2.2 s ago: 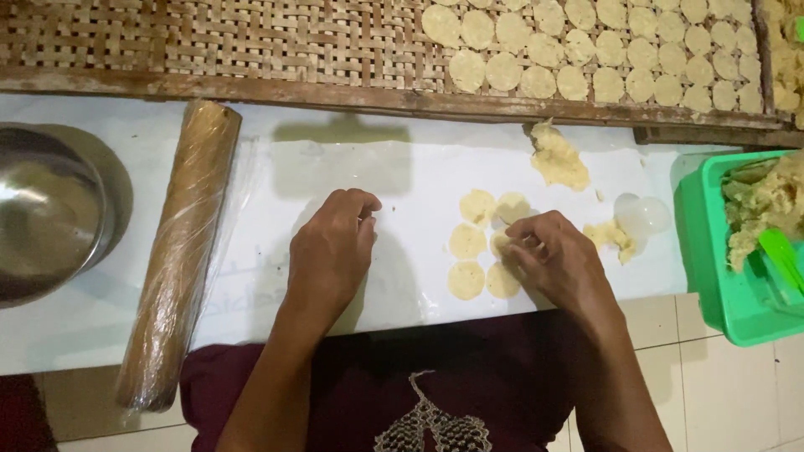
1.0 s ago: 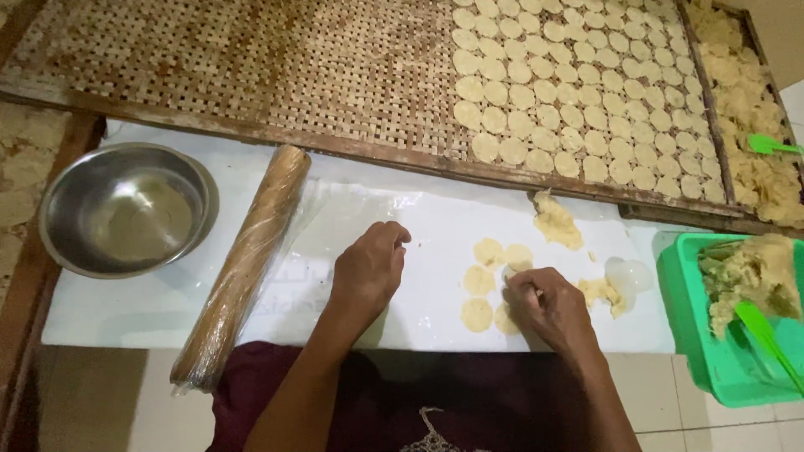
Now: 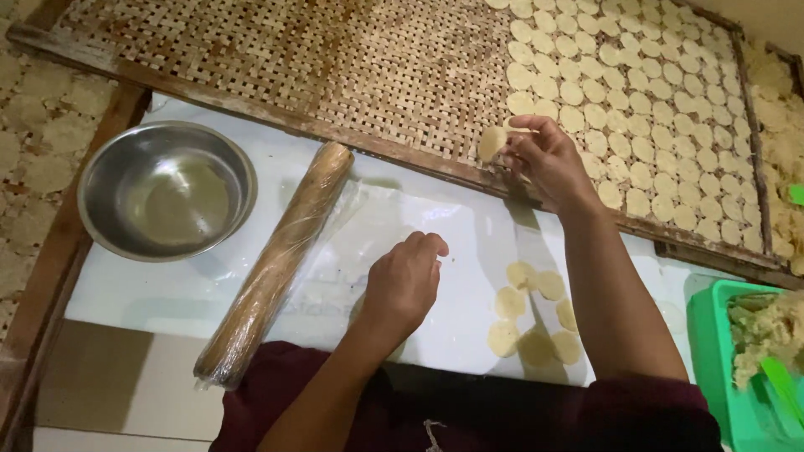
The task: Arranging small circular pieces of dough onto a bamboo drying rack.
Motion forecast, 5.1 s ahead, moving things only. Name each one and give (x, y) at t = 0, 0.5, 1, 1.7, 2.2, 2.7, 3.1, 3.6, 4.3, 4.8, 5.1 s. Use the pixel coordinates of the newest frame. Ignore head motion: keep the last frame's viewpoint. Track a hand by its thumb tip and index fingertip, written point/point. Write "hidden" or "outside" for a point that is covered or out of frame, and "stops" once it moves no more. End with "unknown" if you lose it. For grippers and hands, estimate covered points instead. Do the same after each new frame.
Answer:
small round dough disc: (567, 347) (567, 347) (567, 347) (567, 347) (567, 347) (567, 347) (567, 347) (567, 334) (565, 338) (570, 334) (606, 325)
right hand: (516, 141)/(518, 122) (529, 157)/(525, 136) (524, 151)/(522, 131) (526, 163)/(516, 153) (525, 159)/(512, 146) (588, 214)/(586, 202) (615, 317)/(619, 305) (560, 352)/(567, 342) (571, 357)/(570, 328) (575, 349)/(579, 324) (620, 326)/(621, 308)

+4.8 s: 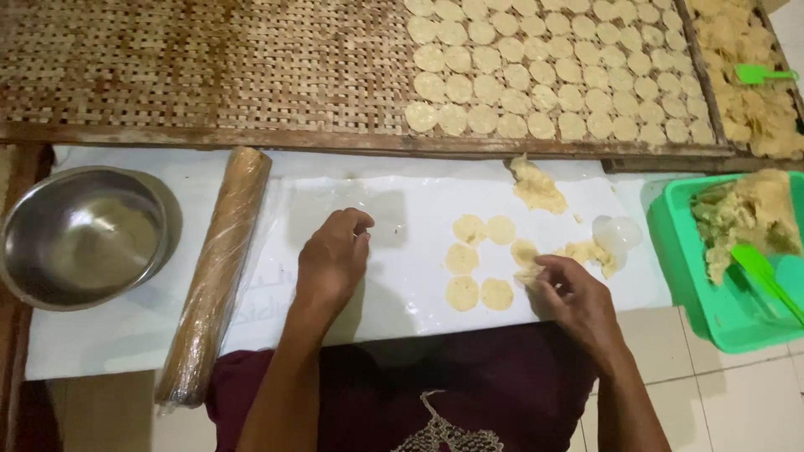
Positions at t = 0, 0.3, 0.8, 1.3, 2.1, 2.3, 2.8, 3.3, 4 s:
small round dough disc: (529, 274) (559, 257) (404, 121) (376, 115) stops
right hand: (538, 288)/(537, 262) (573, 253)/(572, 236) (422, 106)/(416, 96) (401, 108)/(396, 92) (412, 114)/(394, 107) (414, 117)/(393, 109) (391, 95)/(374, 77) (454, 100)/(440, 77) (503, 297)/(505, 285)

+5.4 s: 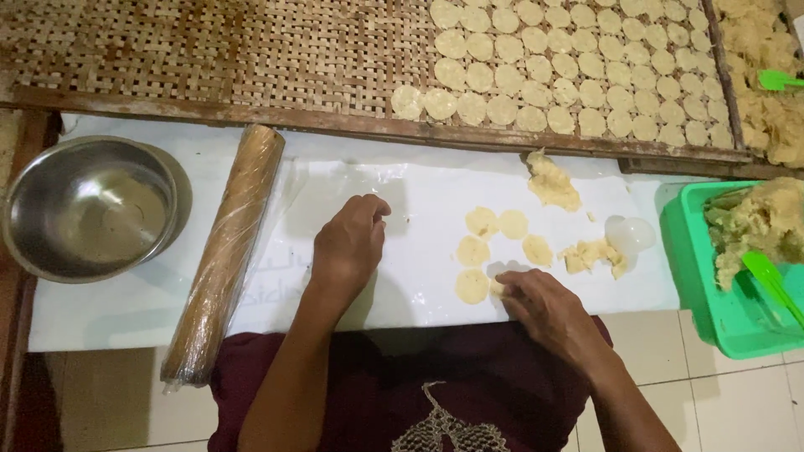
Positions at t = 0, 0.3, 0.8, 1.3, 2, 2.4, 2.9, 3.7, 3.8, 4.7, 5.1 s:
small round dough disc: (500, 286) (508, 283) (478, 131) (402, 72) (416, 75) stops
right hand: (509, 304)/(501, 283) (525, 290)/(516, 264) (503, 119)/(497, 102) (421, 65)/(412, 43) (445, 71)/(431, 59) (452, 54)/(429, 47) (506, 222)/(493, 205) (481, 238)/(478, 218) (484, 238)/(476, 221) (503, 240)/(497, 232) (492, 234)/(498, 225)

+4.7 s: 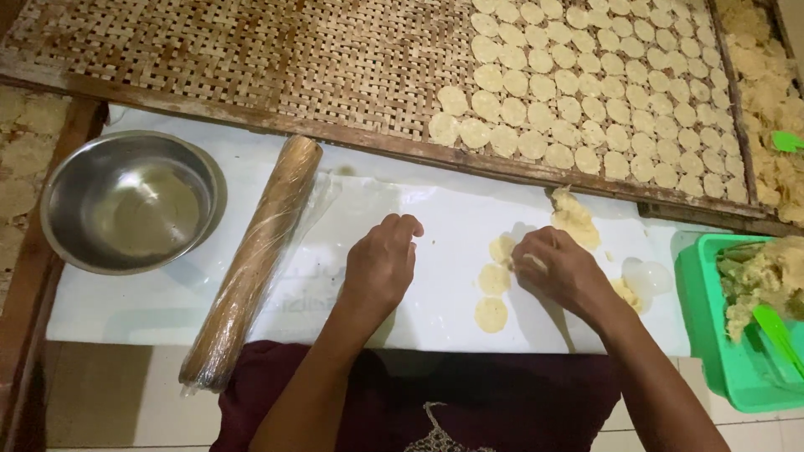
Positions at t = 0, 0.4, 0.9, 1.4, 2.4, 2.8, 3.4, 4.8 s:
small round dough disc: (502, 250) (499, 247) (504, 243) (534, 186) (454, 78) (458, 78) stops
right hand: (523, 267)/(517, 258) (512, 260)/(519, 252) (524, 248)/(516, 232) (558, 177)/(543, 172) (480, 73)/(470, 63) (488, 86)/(470, 69) (485, 77)/(469, 70) (543, 272)/(540, 244)

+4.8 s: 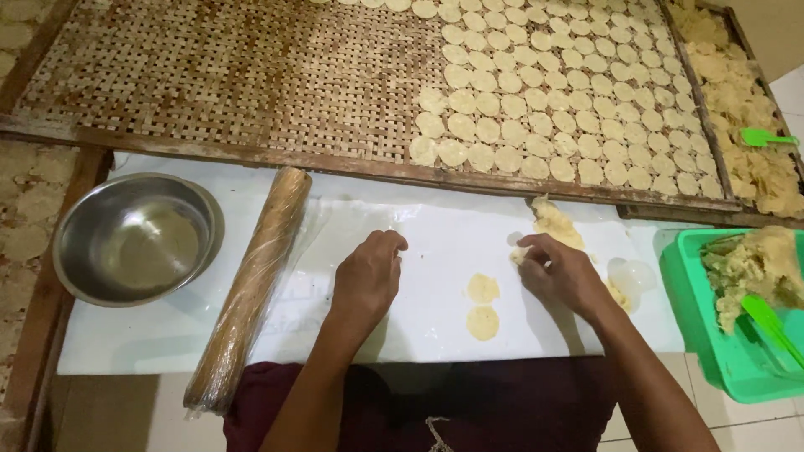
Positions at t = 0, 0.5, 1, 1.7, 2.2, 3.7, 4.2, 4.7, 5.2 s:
small round dough disc: (519, 255) (548, 185) (430, 67) (425, 73) (428, 75) stops
small round dough disc: (541, 287) (541, 287) (541, 287) (541, 287) (541, 287) (541, 287) (541, 287) (539, 283) (568, 248)
left hand: (391, 263)/(401, 246) (391, 263)/(400, 246) (388, 265)/(398, 252) (387, 271)/(397, 260) (387, 269)/(397, 256) (401, 274)/(398, 267) (394, 255)/(395, 249) stops
right hand: (528, 268)/(523, 242) (574, 186)/(569, 170) (454, 57)/(443, 50) (444, 70)/(439, 66) (447, 82)/(439, 69) (590, 282)/(589, 266) (571, 300)/(570, 285) (547, 302)/(540, 279) (587, 250)/(582, 246)

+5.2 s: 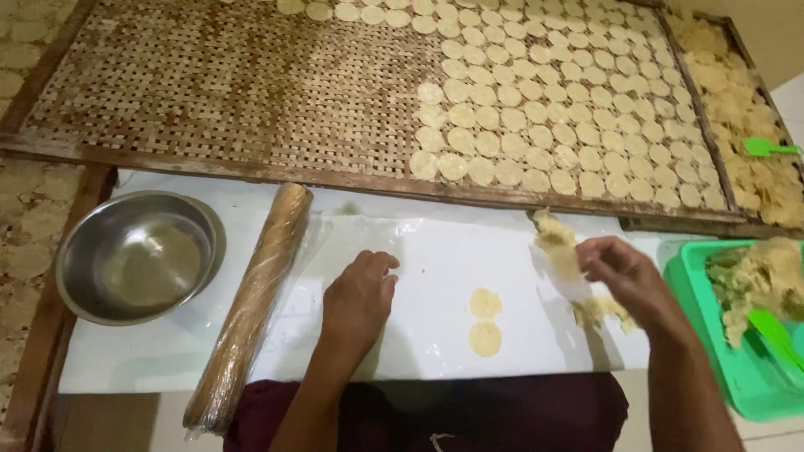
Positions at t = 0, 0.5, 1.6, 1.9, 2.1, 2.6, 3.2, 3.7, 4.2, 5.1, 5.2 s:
small round dough disc: (567, 261) (454, 76) (432, 62) stops
small round dough disc: (485, 338) (485, 338) (485, 338) (485, 338) (485, 338) (485, 338) (485, 319) (504, 311) (481, 67) (434, 31) (434, 32)
left hand: (390, 283)/(393, 269) (391, 289)/(397, 272) (390, 289)/(396, 272) (391, 283)/(396, 267) (385, 283)/(394, 269) (389, 268)/(379, 264) (389, 253)/(391, 257) (386, 262)/(385, 253) (396, 280)/(399, 264) (390, 291)/(397, 278) (391, 293)/(398, 278)
right hand: (586, 263)/(581, 259) (470, 59)/(464, 61) (454, 65)/(441, 49) (447, 65)/(446, 49) (478, 40)/(463, 26) (553, 241)/(543, 228) (481, 340)/(481, 323) (516, 311)/(508, 298) (502, 58)/(496, 54) (449, 30)/(446, 22) (450, 36)/(445, 22)

